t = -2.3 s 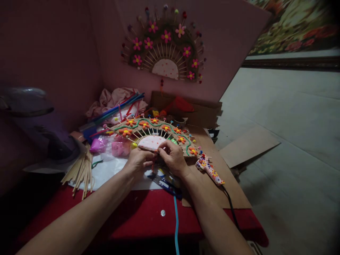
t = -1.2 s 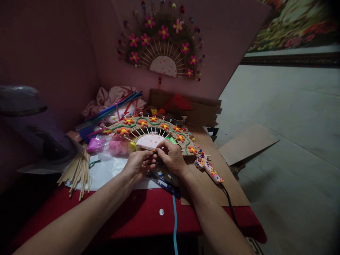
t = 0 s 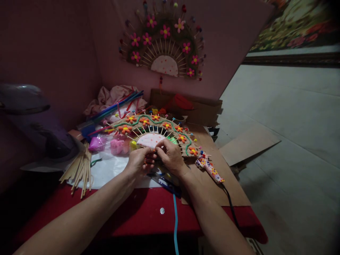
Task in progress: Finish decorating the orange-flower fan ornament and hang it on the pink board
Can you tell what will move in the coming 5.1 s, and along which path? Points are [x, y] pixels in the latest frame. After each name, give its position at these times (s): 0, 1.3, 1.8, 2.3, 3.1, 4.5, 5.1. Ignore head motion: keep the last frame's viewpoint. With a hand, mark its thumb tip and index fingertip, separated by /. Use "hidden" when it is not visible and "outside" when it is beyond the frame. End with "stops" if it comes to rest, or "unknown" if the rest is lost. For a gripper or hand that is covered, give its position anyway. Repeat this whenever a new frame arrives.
orange-flower fan ornament: [153, 130] [153, 132] [153, 130] [157, 114] [149, 116] [155, 126] [150, 137]
left hand: [155, 150]/[154, 151] [153, 151]/[155, 148] [151, 145]/[149, 145] [153, 142]/[152, 135] [155, 141]/[156, 137] [155, 139]/[159, 138] [156, 147]/[156, 145]
right hand: [158, 148]/[157, 149] [160, 146]/[159, 149] [161, 147]/[160, 148] [167, 143]/[164, 144] [164, 143]/[161, 144] [163, 155]/[160, 154] [161, 146]/[161, 148]

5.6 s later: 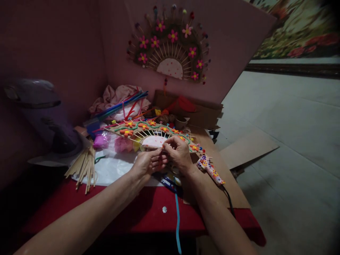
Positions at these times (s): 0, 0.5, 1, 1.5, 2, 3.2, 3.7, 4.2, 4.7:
right hand: [165, 143]/[165, 145] [165, 145]/[165, 147] [165, 146]/[165, 148] [164, 147]/[164, 149] [164, 147]/[163, 149] [163, 148]/[162, 150] [164, 146]/[164, 148] [164, 149]/[163, 150] [165, 154]/[162, 156]

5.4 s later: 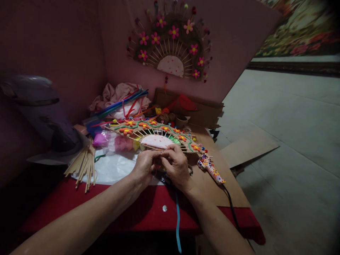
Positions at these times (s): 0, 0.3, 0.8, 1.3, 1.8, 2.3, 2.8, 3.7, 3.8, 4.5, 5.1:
floral-patterned hot glue gun: [211, 169] [211, 169] [210, 166] [211, 166] [225, 159] [173, 163] [167, 163] [166, 161] [166, 162] [170, 162] [173, 164]
right hand: [163, 156]/[159, 156] [168, 159]/[165, 161] [207, 161]/[204, 163] [206, 167]/[207, 163] [217, 167]/[215, 167] [183, 170]/[175, 161] [180, 165]/[172, 160] [178, 163]/[172, 158] [178, 163]/[172, 159] [182, 165]/[176, 162] [184, 167]/[179, 164]

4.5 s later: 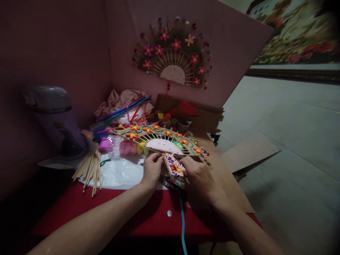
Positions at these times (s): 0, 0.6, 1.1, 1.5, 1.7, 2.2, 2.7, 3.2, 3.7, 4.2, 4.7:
floral-patterned hot glue gun: [174, 166] [177, 168] [177, 167] [178, 168] [177, 167] [172, 166] [179, 168] [184, 169] [186, 169] [173, 167] [166, 165]
right hand: [186, 169]/[180, 166] [188, 171]/[183, 168] [187, 171]/[183, 167] [188, 171]/[184, 169] [188, 171]/[183, 168] [185, 168]/[179, 166] [187, 172]/[184, 169] [193, 173]/[189, 171] [193, 174]/[191, 171] [186, 170]/[178, 166] [178, 167]/[172, 165]

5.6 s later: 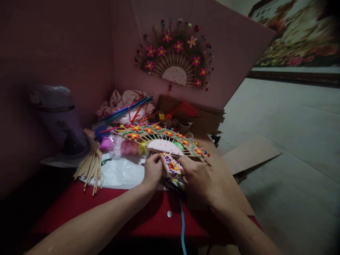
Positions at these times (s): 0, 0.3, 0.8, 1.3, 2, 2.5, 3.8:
floral-patterned hot glue gun: [172, 166] [179, 168] [186, 164] [229, 159] [211, 171] [216, 177] [216, 177]
right hand: [184, 168]/[179, 166] [188, 172]/[182, 168] [185, 168]/[182, 164] [220, 164]/[222, 164] [204, 167]/[201, 163] [180, 144]/[179, 149] [175, 148]/[175, 149]

